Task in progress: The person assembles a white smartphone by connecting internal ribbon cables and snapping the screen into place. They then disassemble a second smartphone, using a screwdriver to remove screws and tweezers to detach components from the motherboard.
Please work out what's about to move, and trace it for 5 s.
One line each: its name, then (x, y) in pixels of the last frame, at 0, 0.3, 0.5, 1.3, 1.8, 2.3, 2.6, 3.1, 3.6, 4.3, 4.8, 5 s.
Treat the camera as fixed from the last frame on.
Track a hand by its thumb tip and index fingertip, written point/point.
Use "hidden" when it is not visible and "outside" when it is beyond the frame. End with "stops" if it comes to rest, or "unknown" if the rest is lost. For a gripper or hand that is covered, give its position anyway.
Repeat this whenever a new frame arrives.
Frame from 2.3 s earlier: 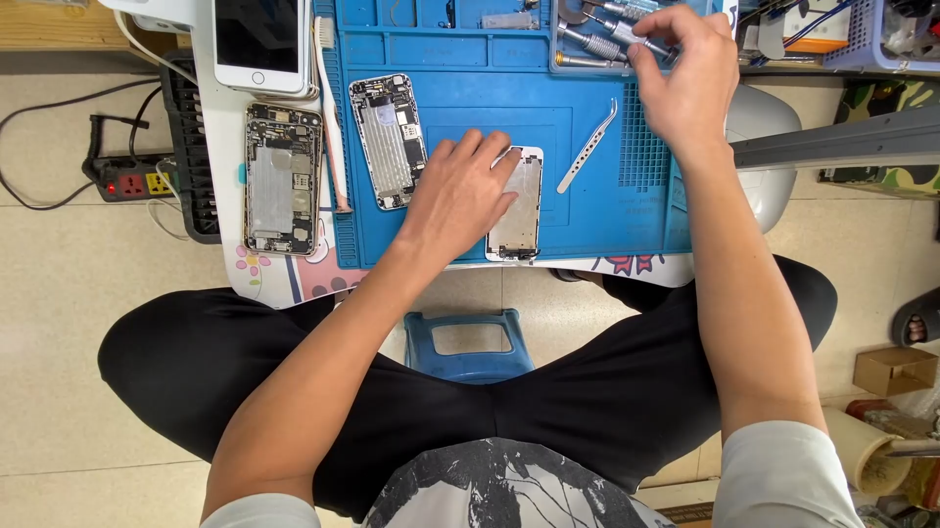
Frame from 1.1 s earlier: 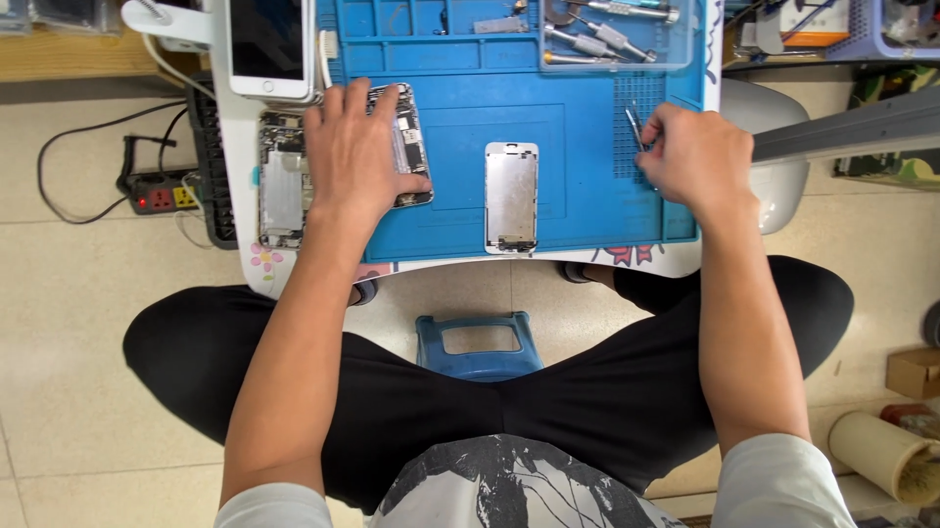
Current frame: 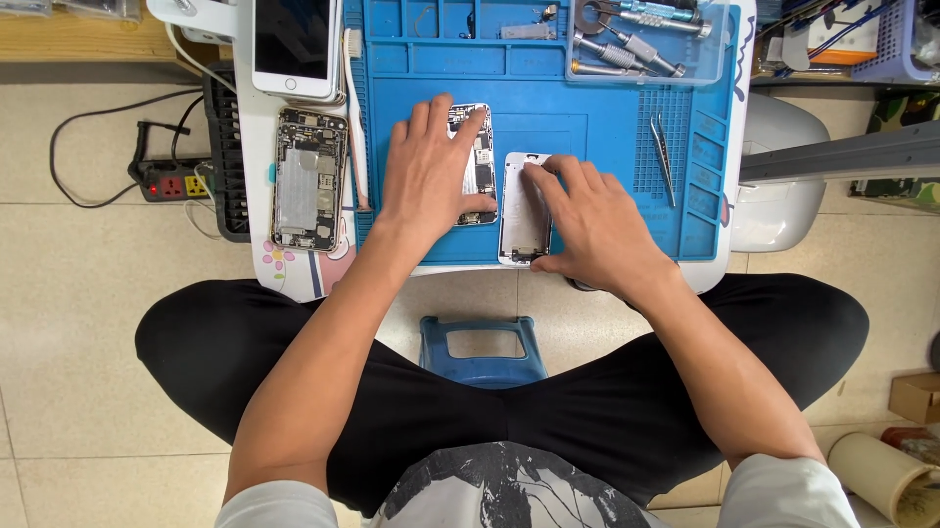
white phone screen assembly: (526, 208) (527, 208) (528, 210) (533, 210) (533, 207) (535, 211) (533, 206) (616, 163) (541, 91) (533, 101) (535, 103) (537, 91)
opened silver phone body: (467, 164) (476, 169) (481, 174) (491, 183) (495, 187) (488, 183) (486, 184) (527, 202) stops
left hand: (495, 207)/(479, 109) (494, 216)/(488, 124) (496, 220)/(497, 130) (504, 234)/(516, 141) (503, 250)/(504, 149) (487, 257)/(482, 185) (483, 252)/(484, 190) (536, 251)/(524, 199) (544, 142)/(545, 115) (544, 137)/(536, 112) (543, 147)/(538, 119) (541, 138)/(540, 115)
right hand: (533, 270)/(531, 170) (541, 278)/(551, 163) (542, 279)/(551, 161) (542, 281)/(556, 164) (543, 280)/(556, 161) (542, 286)/(563, 162) (540, 279)/(563, 162) (606, 247)/(680, 111) (558, 181)/(619, 78) (563, 164)/(565, 158) (560, 171)/(563, 174) (559, 175)/(557, 181)

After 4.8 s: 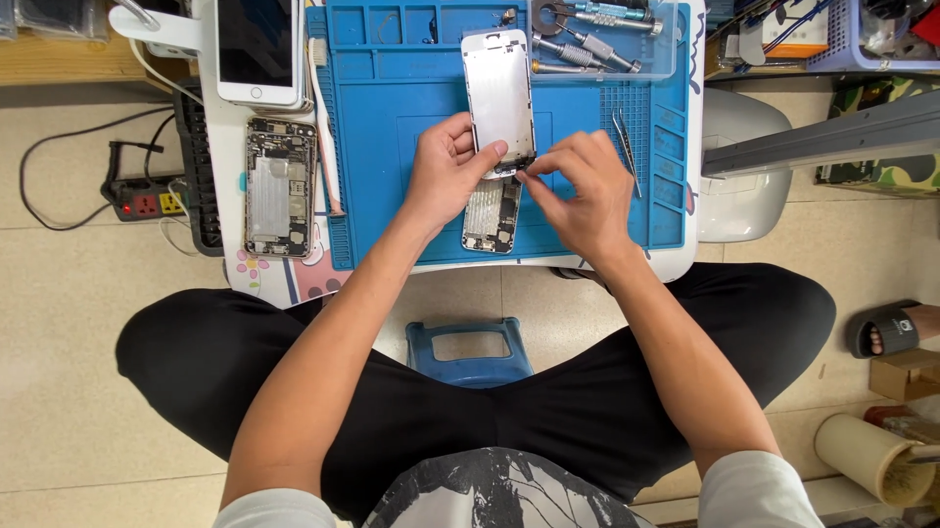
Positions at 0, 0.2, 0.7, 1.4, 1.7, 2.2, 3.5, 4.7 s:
white phone screen assembly: (499, 103) (500, 90) (523, 95) (521, 113) (523, 116) (524, 117) (523, 119) (520, 142)
left hand: (508, 145)/(503, 118) (505, 136)/(504, 114) (515, 120)/(508, 116) (504, 130)/(489, 134) (503, 133)/(496, 134) (502, 132)/(495, 134) (502, 131)/(493, 134) (502, 138)/(509, 140)
right hand: (525, 167)/(527, 169) (525, 171)/(522, 176) (523, 147)/(521, 148) (520, 158)/(511, 153) (540, 157)/(541, 150) (519, 153)/(537, 149) (511, 151)/(540, 160) (528, 156)/(530, 151)

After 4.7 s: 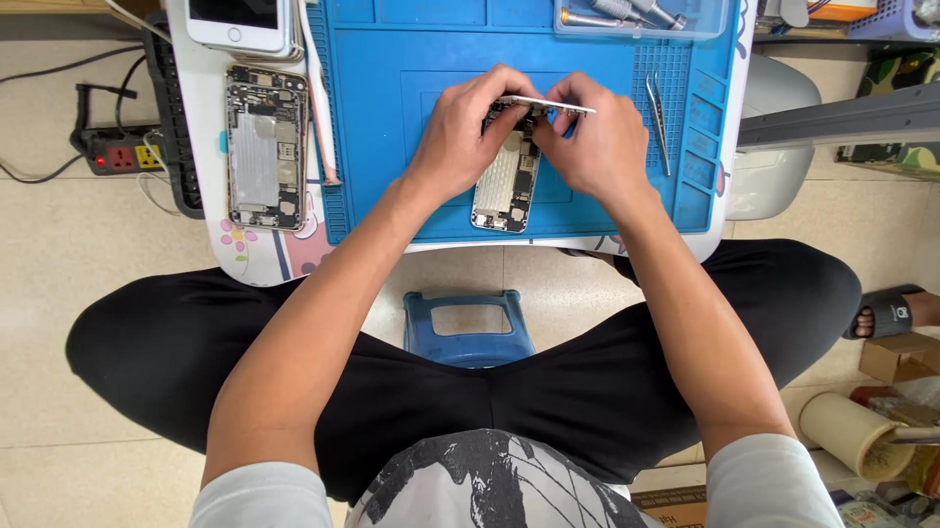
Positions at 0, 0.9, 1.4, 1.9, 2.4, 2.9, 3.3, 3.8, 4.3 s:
white phone screen assembly: (542, 107) (532, 135) (518, 116) (526, 99) (532, 89) stops
opened silver phone body: (507, 175) (507, 173) (496, 161) (500, 160) (506, 156) stops
left hand: (524, 102)/(532, 104) (500, 117)/(521, 121) (480, 98)/(511, 95) (477, 101)/(511, 86) (482, 92)/(508, 81) (482, 92)/(510, 79) (498, 88)/(510, 73) (495, 86)/(508, 77) (487, 94)/(508, 78)
right hand: (548, 123)/(551, 116) (512, 205)/(547, 160) (505, 192)/(550, 171) (502, 220)/(524, 152) (515, 144)/(527, 100) (508, 145)/(519, 105) stops

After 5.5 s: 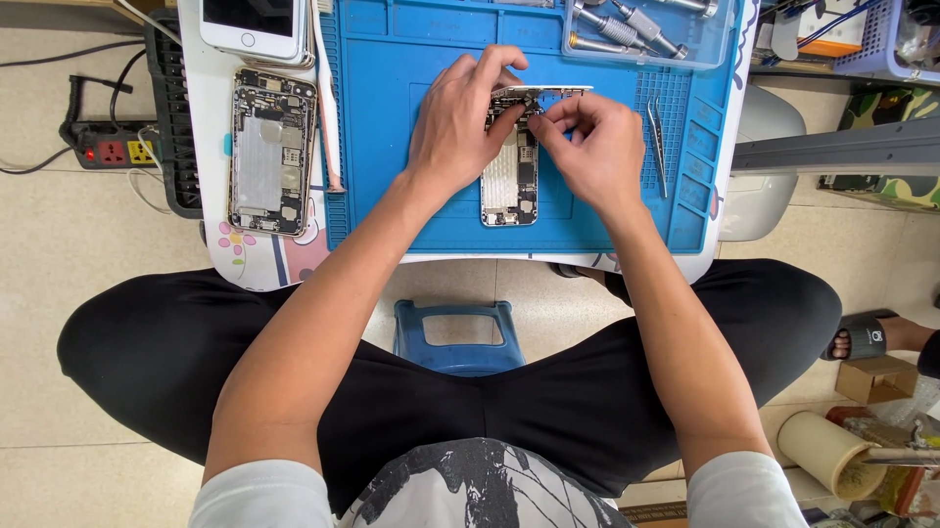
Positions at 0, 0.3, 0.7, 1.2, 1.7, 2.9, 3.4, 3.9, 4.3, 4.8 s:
white phone screen assembly: (542, 91) (541, 94) (539, 96) (541, 97) (540, 103) (538, 96) (535, 123) (535, 112) (535, 110) (536, 72)
left hand: (518, 107)/(521, 68) (519, 108)/(521, 70) (508, 104)/(523, 72) (504, 104)/(523, 72) (502, 105)/(524, 78) (513, 99)/(521, 81) (513, 111)/(521, 90) (522, 101)/(523, 90) (519, 98)/(523, 89) (519, 97)/(495, 91)
right hand: (533, 118)/(544, 129) (529, 109)/(547, 122) (527, 112)/(545, 116) (529, 113)/(548, 113) (524, 112)/(548, 117) (531, 115)/(547, 119) (541, 114)/(545, 116) (559, 122)/(545, 115) (553, 126)/(546, 112) (531, 115)/(561, 126)

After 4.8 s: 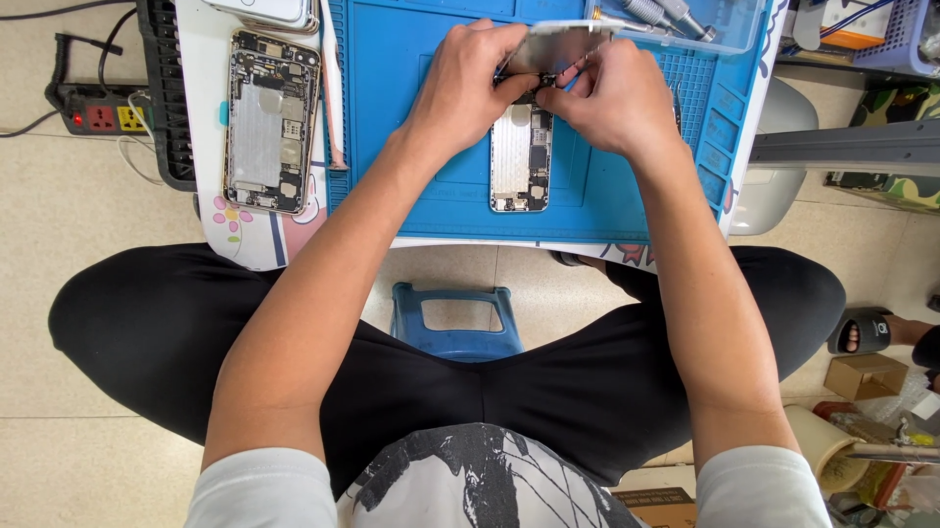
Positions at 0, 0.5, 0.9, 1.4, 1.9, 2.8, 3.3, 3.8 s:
white phone screen assembly: (555, 50) (557, 42) (558, 47) (555, 57) (556, 71) (549, 53) stops
left hand: (535, 77)/(511, 69) (531, 75)/(513, 73) (530, 77)/(511, 74) (527, 76)/(513, 72) (529, 77)/(538, 71) (530, 77)/(519, 69) (526, 78)/(508, 78) (523, 79)/(516, 70)
right hand: (547, 97)/(578, 110) (548, 98)/(564, 112) (544, 98)/(574, 112) (549, 92)/(553, 87) (543, 97)/(558, 79) (564, 92)/(562, 85) (557, 80)/(557, 111) (547, 95)/(558, 99)

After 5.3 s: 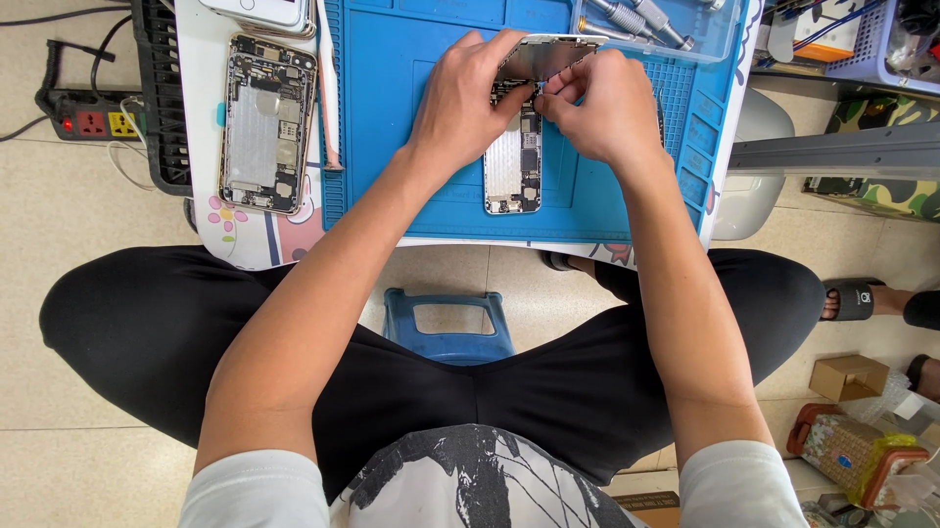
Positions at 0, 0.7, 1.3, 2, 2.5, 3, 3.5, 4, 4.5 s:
white phone screen assembly: (546, 59) (547, 64) (548, 68) (534, 111) (519, 148) (516, 148) (523, 143) (570, 141) (542, 164)
opened silver phone body: (513, 154) (513, 154) (513, 154) (514, 157) (516, 154) (513, 151) (519, 145) (563, 145) (533, 168)
left hand: (526, 90)/(531, 40) (527, 94)/(532, 41) (526, 90)/(534, 46) (512, 94)/(544, 86) (472, 99)/(505, 95) (503, 125)/(506, 99) (469, 124)/(508, 94) (514, 140)/(518, 131) (523, 168)/(523, 165)
right hand: (543, 100)/(550, 105) (556, 100)/(555, 116) (548, 101)/(562, 103) (567, 147)/(542, 132) (546, 205)/(524, 201) (536, 207)/(518, 202) (545, 210)/(526, 194) (611, 161)/(609, 135) (560, 177)/(557, 167)

